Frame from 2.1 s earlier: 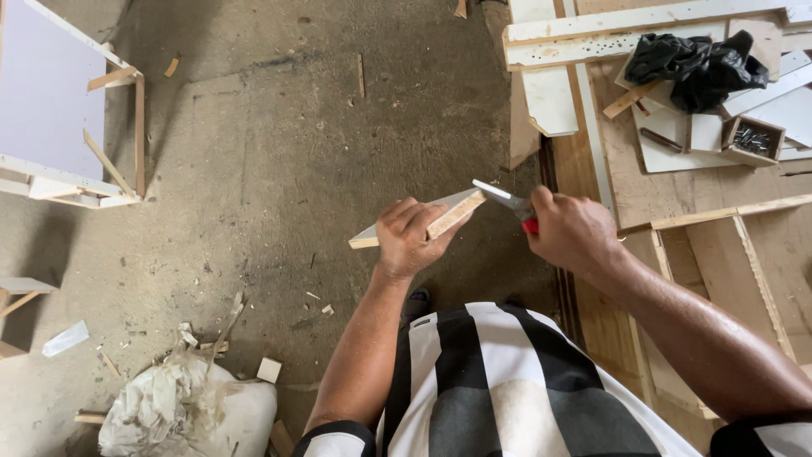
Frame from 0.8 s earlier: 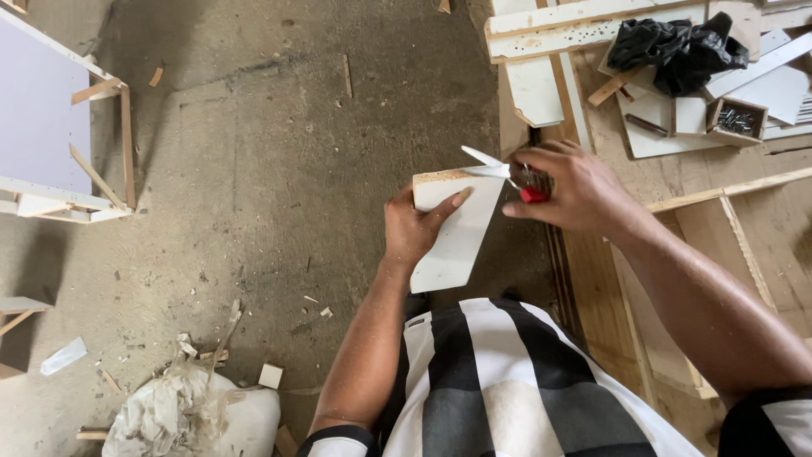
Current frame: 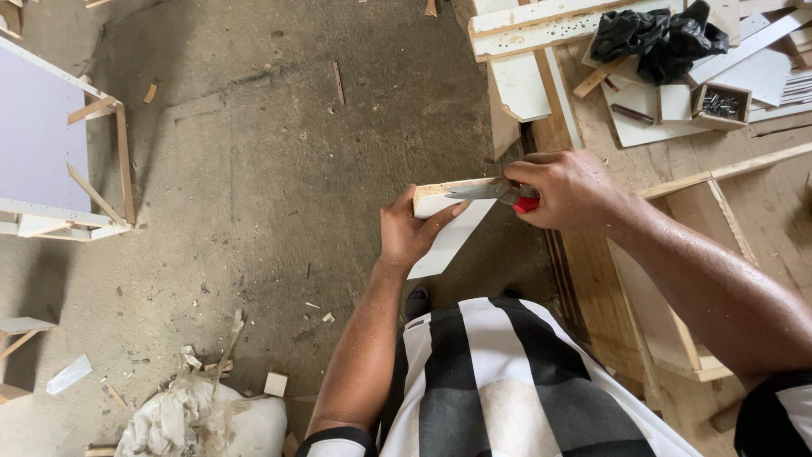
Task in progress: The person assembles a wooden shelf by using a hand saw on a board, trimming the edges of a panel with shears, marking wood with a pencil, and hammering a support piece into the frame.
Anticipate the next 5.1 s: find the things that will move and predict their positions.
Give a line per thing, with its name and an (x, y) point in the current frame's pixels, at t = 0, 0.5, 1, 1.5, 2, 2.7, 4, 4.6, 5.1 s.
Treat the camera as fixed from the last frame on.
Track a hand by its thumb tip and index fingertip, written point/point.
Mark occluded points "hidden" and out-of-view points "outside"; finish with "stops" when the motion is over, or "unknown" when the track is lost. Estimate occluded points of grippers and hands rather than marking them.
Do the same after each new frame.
white laminated shelf panel: (450, 228) (457, 234) (461, 234) (473, 253) (530, 264) (720, 274) outside outside outside
red-handled shears: (510, 192) (523, 204) (522, 205) (558, 222) (703, 291) outside outside stops
left hand: (459, 206)/(443, 195) (467, 216)/(453, 204) (471, 212)/(456, 201) (500, 227)/(495, 209) (602, 212)/(586, 203) outside/(776, 245) outside outside outside
right hand: (523, 207)/(509, 176) (531, 215)/(521, 189) (532, 220)/(524, 193) (565, 238)/(558, 217) (663, 295)/(675, 283) outside outside outside outside

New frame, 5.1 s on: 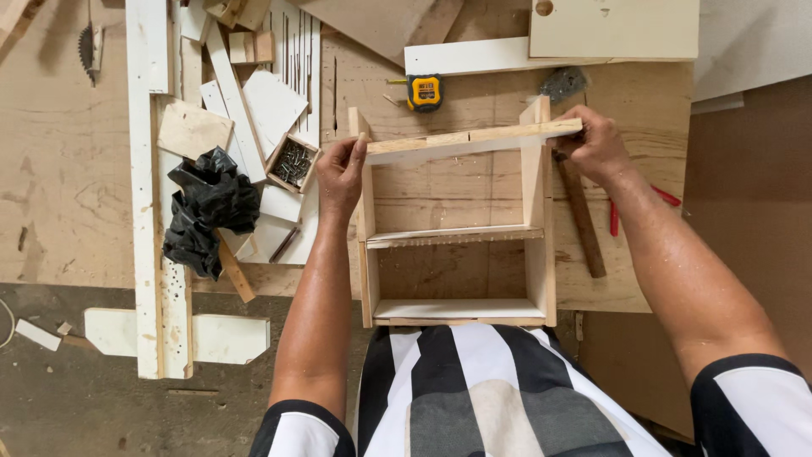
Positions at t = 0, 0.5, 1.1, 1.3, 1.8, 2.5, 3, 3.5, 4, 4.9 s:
white laminated shelf panel: (467, 141) (463, 144) (460, 153) (459, 160) stops
left hand: (363, 143)/(365, 146) (354, 138)/(360, 138) (365, 149)/(368, 150) (372, 154)/(372, 155) (386, 174)/(380, 174) (385, 181)/(363, 137) (393, 186)/(382, 151) (390, 183)/(382, 169) (388, 183)/(380, 165) (393, 182)/(377, 165)
right hand: (549, 142)/(557, 129) (539, 147)/(548, 137) (533, 156)/(538, 147) (529, 162)/(537, 155) (535, 170)/(541, 169) (537, 176)/(540, 156) (538, 179)/(569, 141) (542, 165)/(536, 156) (531, 178)/(549, 134) (533, 176)/(536, 153)

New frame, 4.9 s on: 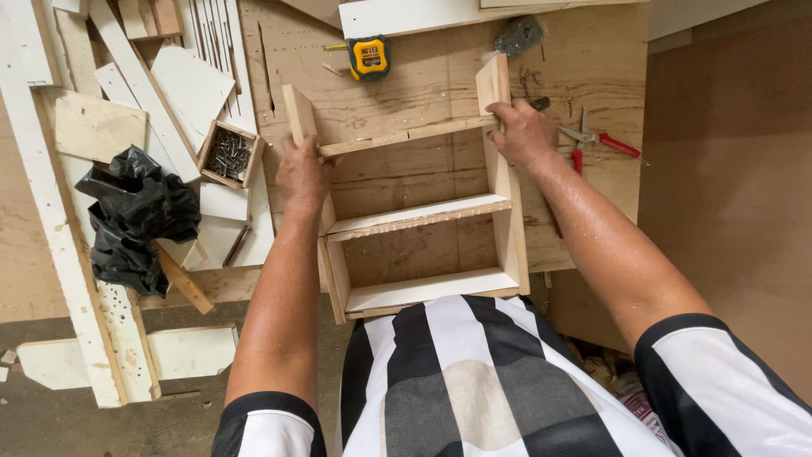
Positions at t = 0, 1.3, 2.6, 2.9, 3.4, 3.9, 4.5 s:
wooden shelf frame: (419, 217) (424, 220) (426, 204) (427, 204) (423, 223) (427, 233) (420, 238)
white board with round hole: (546, 3) (546, 3) (669, 101) (699, 139) (473, 9) (417, 29) (398, 84)
left hand: (339, 161)/(317, 144) (342, 170)/(327, 146) (416, 212)/(417, 209) (416, 213)/(417, 210) (417, 228)/(416, 226) (415, 242)/(415, 237) (407, 248)/(408, 245)
right hand: (489, 138)/(490, 112) (520, 46)/(543, 24) (697, 138)/(691, 124) (727, 168)/(729, 152) outside (461, 23)/outside (437, 83)/(444, 71)

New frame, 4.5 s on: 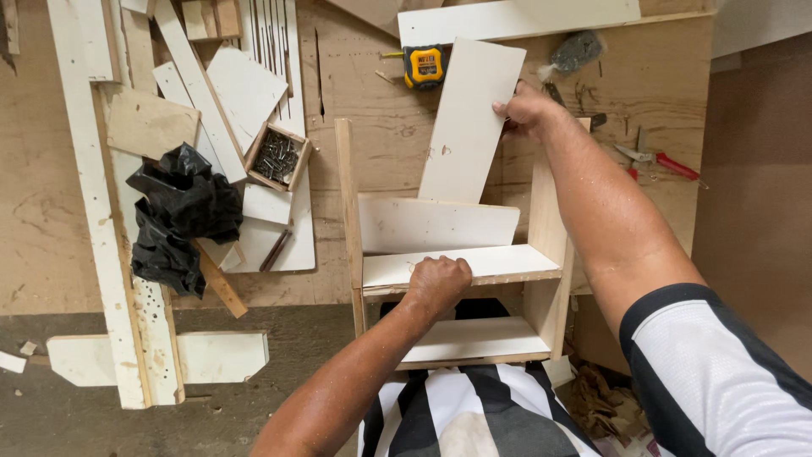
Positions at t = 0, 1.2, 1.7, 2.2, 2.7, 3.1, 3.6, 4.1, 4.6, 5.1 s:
white laminated shelf panel: (438, 225) (423, 249) (438, 218) (442, 152) (445, 169) (445, 179) (454, 184) (454, 175) (446, 116) (449, 174)
wooden shelf frame: (459, 269) (452, 279) (457, 277) (462, 277) (460, 266) (461, 256) stops
white board with round hole: (469, 127) (452, 214) stops
left hand: (445, 279)/(447, 276) (440, 288)/(441, 285) (438, 292)/(442, 285) (448, 287)/(447, 286) (452, 272)/(452, 272) (457, 261)/(459, 262) (456, 260)/(457, 261) (449, 268)/(452, 264) (447, 259)/(452, 259) (468, 265)/(448, 244)
right hand: (493, 103)/(500, 88) (455, 251)/(476, 221) (453, 186)/(484, 181) (462, 104)/(477, 81) (467, 130)/(491, 142) (468, 203)/(474, 140) (495, 227)/(474, 147) (480, 187)/(491, 148) (500, 151)/(507, 137) (496, 181)/(492, 172)

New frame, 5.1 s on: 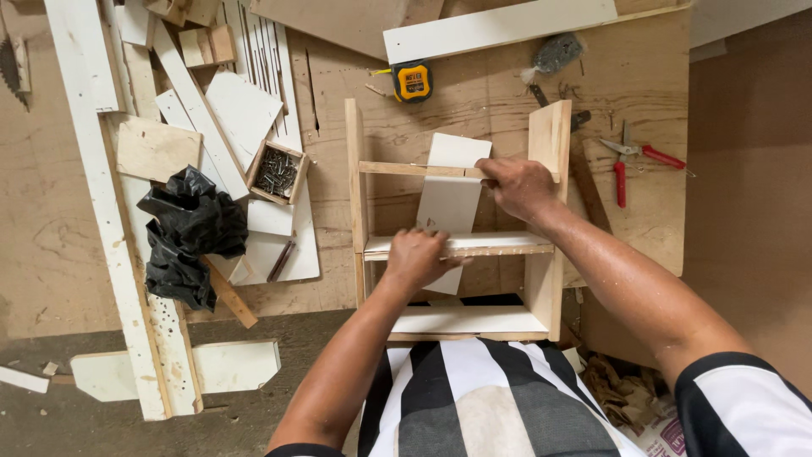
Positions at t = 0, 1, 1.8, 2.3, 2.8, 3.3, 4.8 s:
left hand: (462, 259)/(442, 240) (386, 192)/(362, 149) (394, 277)/(402, 279) (416, 281)/(417, 276) (377, 203)/(356, 169) (368, 186)/(361, 174) (364, 188)/(360, 169)
right hand: (484, 177)/(480, 168) (482, 171)/(476, 159) (482, 168)/(483, 166) (479, 167)/(482, 166) (483, 174)/(488, 166) (490, 164)/(484, 162) (512, 187)/(548, 121)

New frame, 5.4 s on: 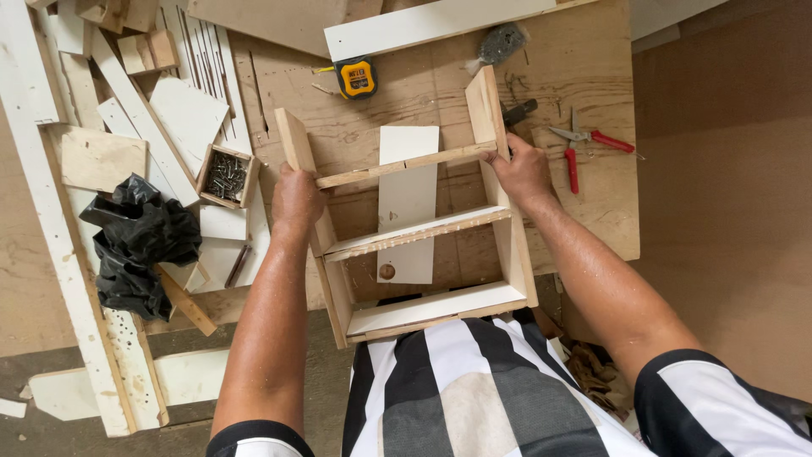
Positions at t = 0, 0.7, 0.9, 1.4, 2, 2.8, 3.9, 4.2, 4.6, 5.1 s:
white laminated shelf panel: (406, 165) (407, 163) (407, 164) (404, 164) (400, 164) (400, 164) (378, 161) (378, 152) stops
wooden shelf frame: (416, 234) (418, 231) (417, 232) (419, 231) (420, 228) (421, 229) (395, 230) (389, 228) stops
wooden-handled hammer: (520, 114) (520, 114) (520, 114) (520, 114) (520, 114) (520, 114) (520, 114) (520, 114) (520, 114) (543, 117)
left hand: (330, 192)/(320, 181) (338, 203)/(305, 150) (333, 203)/(303, 152) (328, 192)/(317, 173) (324, 192)/(316, 182) (318, 190)/(312, 184) (454, 111)/(443, 111) (458, 105)/(439, 140) (475, 112)/(441, 145) (476, 117)/(442, 150)
right hand: (478, 154)/(495, 144) (514, 170)/(498, 168) (511, 168)/(495, 170) (489, 164)/(481, 137) (493, 141)/(484, 133) (484, 146)/(480, 138) (476, 154)/(494, 110) (479, 154)/(483, 140) (486, 155)/(487, 144) (514, 150)/(526, 124)

